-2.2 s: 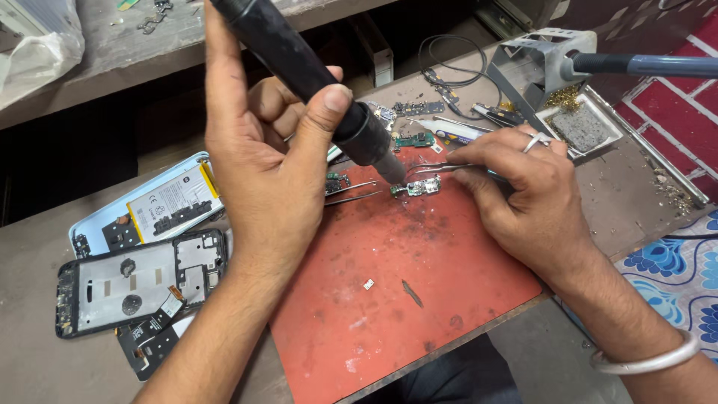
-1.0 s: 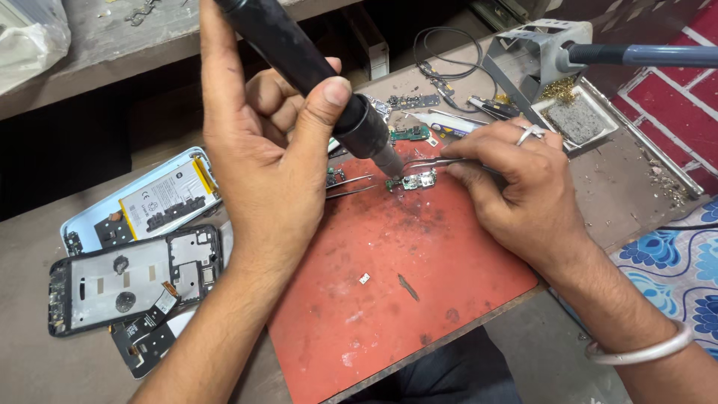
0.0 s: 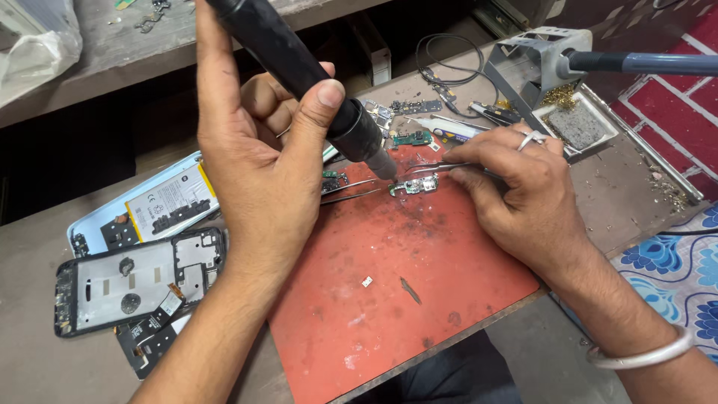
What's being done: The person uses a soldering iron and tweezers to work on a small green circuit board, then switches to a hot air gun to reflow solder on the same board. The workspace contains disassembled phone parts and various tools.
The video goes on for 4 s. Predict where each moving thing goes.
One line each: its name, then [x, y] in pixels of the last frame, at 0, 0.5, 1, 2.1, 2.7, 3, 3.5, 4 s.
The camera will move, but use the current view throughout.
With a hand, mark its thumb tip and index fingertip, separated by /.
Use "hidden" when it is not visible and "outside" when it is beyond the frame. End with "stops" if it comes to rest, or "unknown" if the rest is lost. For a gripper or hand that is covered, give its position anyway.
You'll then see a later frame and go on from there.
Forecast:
black hot air gun: [300, 72] [300, 73] [298, 68] [314, 73] [316, 74] [314, 76] [321, 74] [321, 76]
left hand: [333, 82]/outside [332, 87]/outside [332, 88]/outside [346, 93]/[219, 1] [349, 94]/[221, 1] [344, 99]/[222, 13] [347, 92]/outside [352, 92]/outside

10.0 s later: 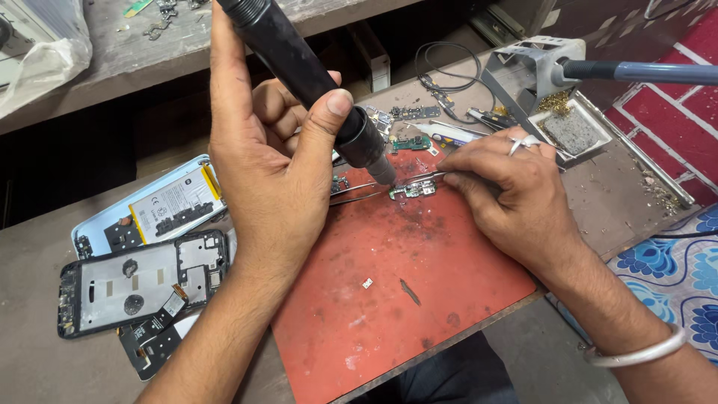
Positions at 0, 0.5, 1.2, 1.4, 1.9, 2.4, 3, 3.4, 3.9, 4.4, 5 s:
right hand: [451, 179]/[447, 171] [450, 178]/[448, 170] [451, 177]/[449, 169] [451, 177]/[449, 169] [454, 174]/[450, 162] [455, 177]/[450, 166] [453, 178]/[448, 168] [453, 176]/[450, 166] [454, 170]/[452, 160] [463, 171]/[452, 160] [461, 176]/[451, 169]

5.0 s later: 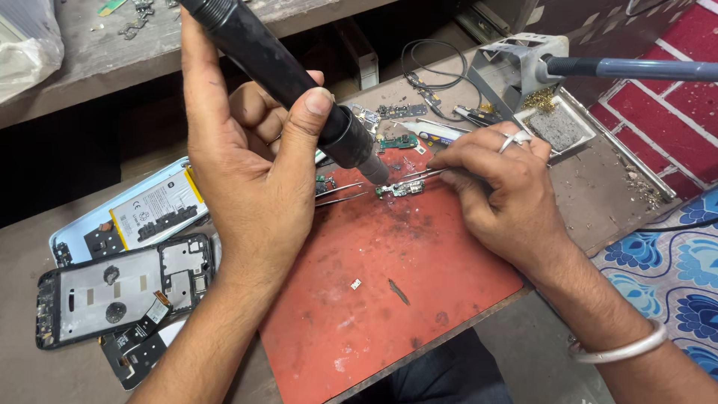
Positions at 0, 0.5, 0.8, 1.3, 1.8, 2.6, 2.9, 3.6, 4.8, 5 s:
left hand: [320, 91]/[187, 7] [318, 93]/[187, 6] [315, 101]/[192, 24] [318, 99]/[190, 19] [321, 95]/[193, 11] [321, 95]/[190, 10] [322, 95]/[192, 9] [319, 97]/[200, 17] [319, 105]/[202, 27] [322, 108]/[203, 31]

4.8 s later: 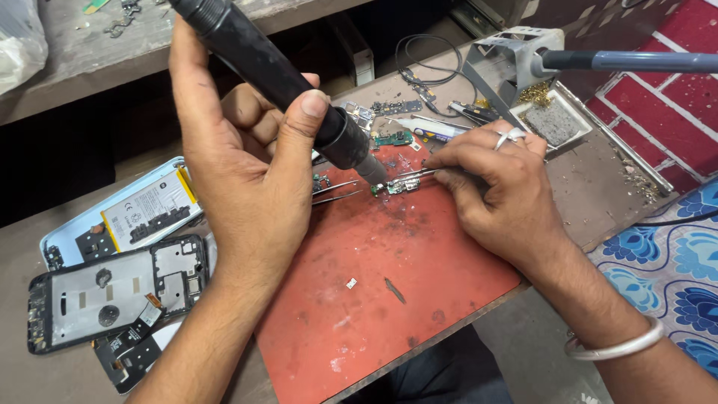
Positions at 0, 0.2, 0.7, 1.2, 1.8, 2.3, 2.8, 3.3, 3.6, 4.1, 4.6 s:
curved metal tweezers: [434, 171] [435, 172] [433, 172] [434, 173] [433, 173] [433, 173] [434, 174] [435, 172] [436, 171] [456, 149] [453, 151]
right hand: [443, 175]/[438, 169] [443, 176]/[436, 169] [443, 177]/[438, 170] [443, 176]/[437, 170] [442, 177]/[437, 171] [443, 177]/[438, 170] [443, 177]/[437, 170] [444, 177]/[439, 170] [444, 175]/[439, 169] [464, 156]/[458, 147] [462, 157]/[455, 147]

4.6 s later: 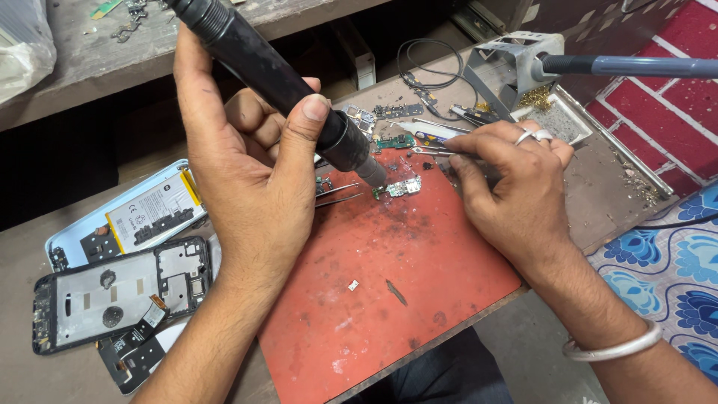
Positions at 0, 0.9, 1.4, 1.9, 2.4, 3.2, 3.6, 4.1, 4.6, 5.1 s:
curved metal tweezers: [452, 154] [456, 157] [452, 159] [454, 160] [457, 162] [448, 175] [452, 167] [449, 168] [449, 169] [445, 177]
right hand: [461, 160]/[453, 150] [466, 163]/[454, 155] [462, 166]/[448, 155] [464, 167]/[449, 157] [472, 168]/[458, 164] [462, 179]/[450, 173] [464, 174]/[450, 167] [459, 174]/[445, 163] [457, 175]/[444, 168] [456, 181]/[442, 174]

